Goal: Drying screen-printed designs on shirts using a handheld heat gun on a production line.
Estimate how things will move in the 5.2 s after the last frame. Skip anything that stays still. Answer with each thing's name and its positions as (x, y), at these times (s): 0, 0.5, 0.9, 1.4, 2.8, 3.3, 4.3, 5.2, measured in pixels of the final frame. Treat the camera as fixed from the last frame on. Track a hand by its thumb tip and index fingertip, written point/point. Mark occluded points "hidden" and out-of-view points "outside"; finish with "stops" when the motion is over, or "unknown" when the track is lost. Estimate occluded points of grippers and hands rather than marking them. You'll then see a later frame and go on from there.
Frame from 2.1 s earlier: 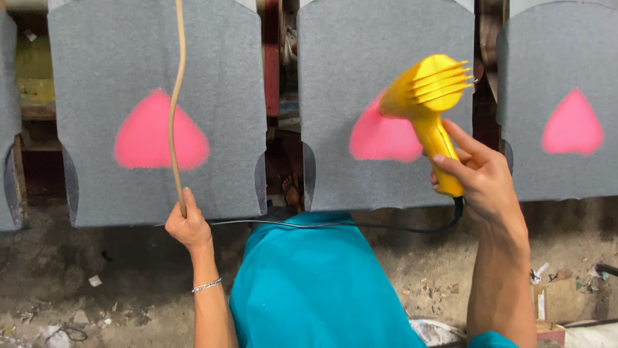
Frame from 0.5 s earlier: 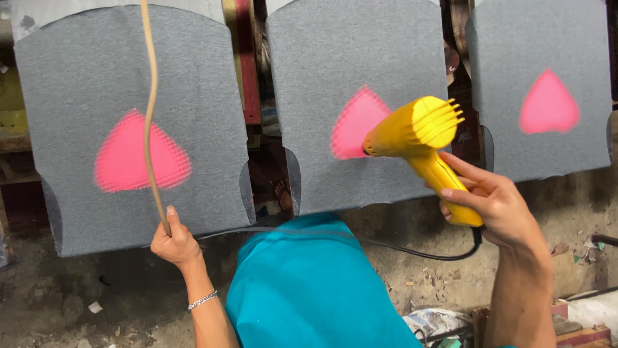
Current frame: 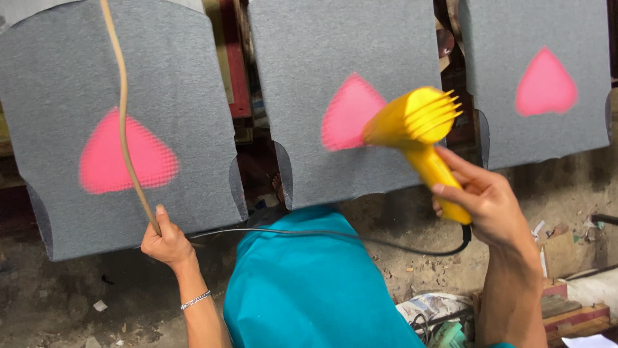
yellow heat gun with black cord: (417, 133) (450, 127) (418, 85) (402, 64) (386, 140) (271, 127) (66, 175) (44, 168)
beige extension cord: (123, 116) (125, 118) (126, 120) (127, 121) (128, 139) (16, 164) outside outside
left hand: (158, 209)/(177, 238) (159, 210)/(177, 238) (159, 210)/(178, 238) (161, 210)/(179, 236) (162, 209)/(178, 237) (13, 273)/(47, 294) outside outside
right hand: (435, 192)/(435, 150) (455, 186)/(463, 146) (432, 147)/(438, 107) (414, 123)/(422, 82) (421, 189)/(411, 149) (299, 204)/(292, 149) (77, 258)/(91, 196) (58, 251)/(73, 188)

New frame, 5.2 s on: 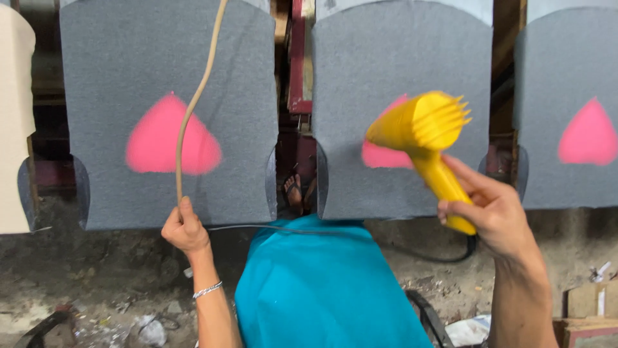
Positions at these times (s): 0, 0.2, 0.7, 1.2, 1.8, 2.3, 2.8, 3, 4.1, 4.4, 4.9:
yellow heat gun with black cord: (425, 139) (438, 164) (440, 135) (440, 150) (460, 140) (455, 109) (455, 125) (451, 98) (477, 130) (468, 143) (464, 174)
beige extension cord: (194, 101) (193, 102) (200, 106) (187, 93) (199, 71) (191, 66) (196, 67) (195, 70) (194, 66) (199, 74) (189, 76)
left hand: (183, 201)/(195, 226) (187, 201)/(192, 227) (190, 198)/(196, 221) (180, 200)/(194, 225) (172, 197)/(189, 221) (167, 196)/(186, 222) (175, 197)/(191, 225) (176, 197)/(192, 225) (173, 197)/(190, 224) stops
right hand: (443, 212)/(443, 160) (462, 224)/(457, 174) (462, 208)/(465, 158) (460, 211)/(460, 166) (468, 205)/(465, 171) (456, 184)/(454, 147) (466, 189)/(461, 155) (452, 167)/(455, 131) (471, 199)/(484, 154) (464, 212)/(476, 168) (468, 242)/(477, 197)

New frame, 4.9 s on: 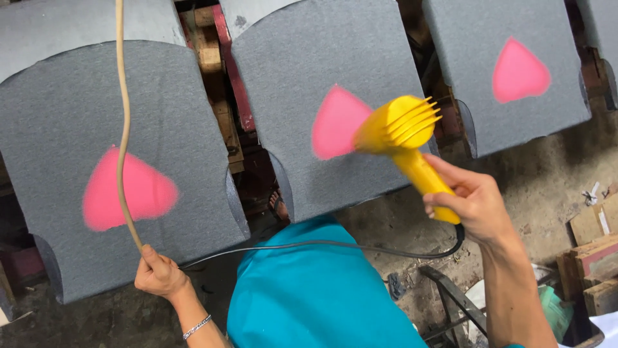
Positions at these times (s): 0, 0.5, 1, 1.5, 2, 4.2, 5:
yellow heat gun with black cord: (402, 138) (406, 150) (410, 99) (431, 123) (421, 102) (362, 159) (67, 230)
beige extension cord: (127, 126) (131, 122) (130, 121) (126, 112) (131, 120) (41, 178) outside
left hand: (143, 248)/(168, 268) (146, 247)/(170, 270) (143, 248)/(167, 270) (142, 248)/(169, 270) (150, 250)/(175, 266) (63, 344)/outside outside
right hand: (424, 200)/(421, 156) (436, 207)/(433, 164) (430, 159)/(434, 119) (444, 178)/(447, 138) (440, 161)/(443, 122) (383, 235)/(358, 192) (95, 300)/(102, 235)

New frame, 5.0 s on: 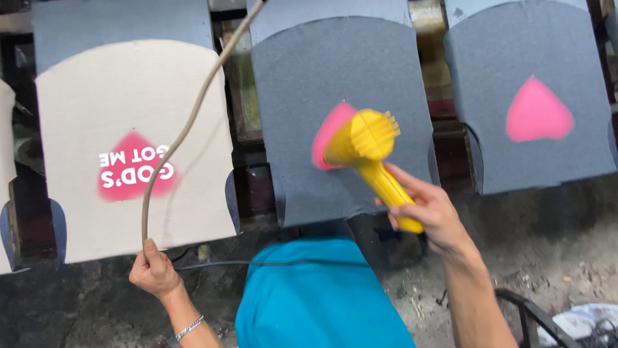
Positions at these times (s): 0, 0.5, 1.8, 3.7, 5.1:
yellow heat gun with black cord: (367, 150) (351, 145) (360, 127) (377, 133) (408, 139)
beige extension cord: (191, 121) (143, 120) (180, 112) hidden (171, 112)
left hand: (148, 238)/(166, 264) (179, 199)/(184, 210) (144, 225)/(165, 244) unknown
right hand: (392, 210)/(387, 160) (365, 213)/(370, 166) (379, 193)/(376, 163) (403, 187)/(404, 188) (426, 202)/(426, 203)

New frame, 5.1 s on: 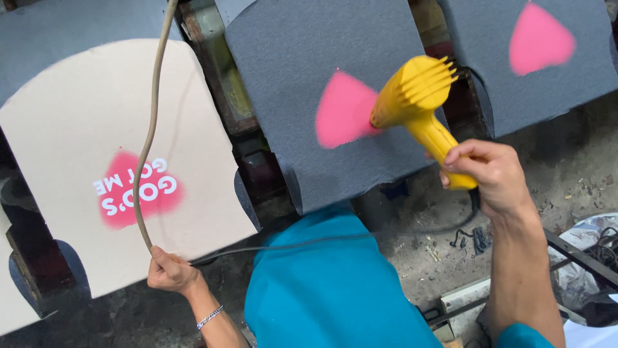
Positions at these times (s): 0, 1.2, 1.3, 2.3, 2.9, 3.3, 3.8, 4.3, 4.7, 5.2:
yellow heat gun with black cord: (415, 104) (349, 130) (354, 136) (366, 47) (375, 126) (169, 174) (134, 192) (136, 195) (103, 206) (79, 210)
beige extension cord: (153, 126) (159, 137) (159, 136) (168, 148) (132, 193) (65, 201) outside outside outside outside
left hand: (152, 251)/(180, 266) (157, 252)/(182, 268) (157, 252)/(179, 271) (169, 261)/(196, 273) (132, 311)/(162, 326) (12, 347)/outside outside outside outside outside
right hand: (446, 167)/(447, 168) (404, 180)/(404, 182) (411, 186)/(412, 192) (406, 96)/(409, 96) (430, 188)/(417, 158) (225, 228)/(219, 216) (177, 255)/(172, 249) (171, 258)/(167, 251) (144, 267)/(139, 262) (122, 270)/(117, 268)

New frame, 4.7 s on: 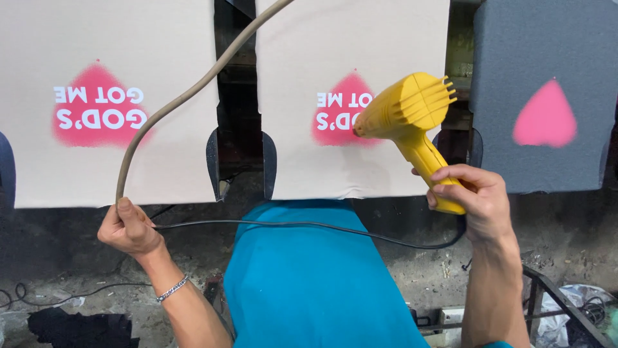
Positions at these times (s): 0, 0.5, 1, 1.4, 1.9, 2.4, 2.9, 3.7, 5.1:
yellow heat gun with black cord: (410, 120) (396, 115) (360, 118) (356, 77) (364, 87) (395, 89) (407, 74) (441, 93) outside
beige extension cord: (189, 92) (178, 103) (179, 112) (184, 113) (195, 105) (211, 96) (192, 94) (203, 99) outside
left hand: (121, 198)/(145, 222) (114, 208)/(129, 236) (103, 224)/(127, 244) (104, 228)/(127, 249) (104, 229)/(124, 256) (113, 218)/(131, 243) (121, 210)/(140, 235) (117, 222)/(140, 243) outside
right hand: (434, 187)/(432, 182) (417, 183)/(416, 179) (393, 185)/(390, 182) (382, 154)/(382, 150) (392, 154)/(392, 151) (414, 157)/(414, 156) (423, 147)/(425, 145) (457, 155)/(459, 152) (23, 183)/(19, 186)

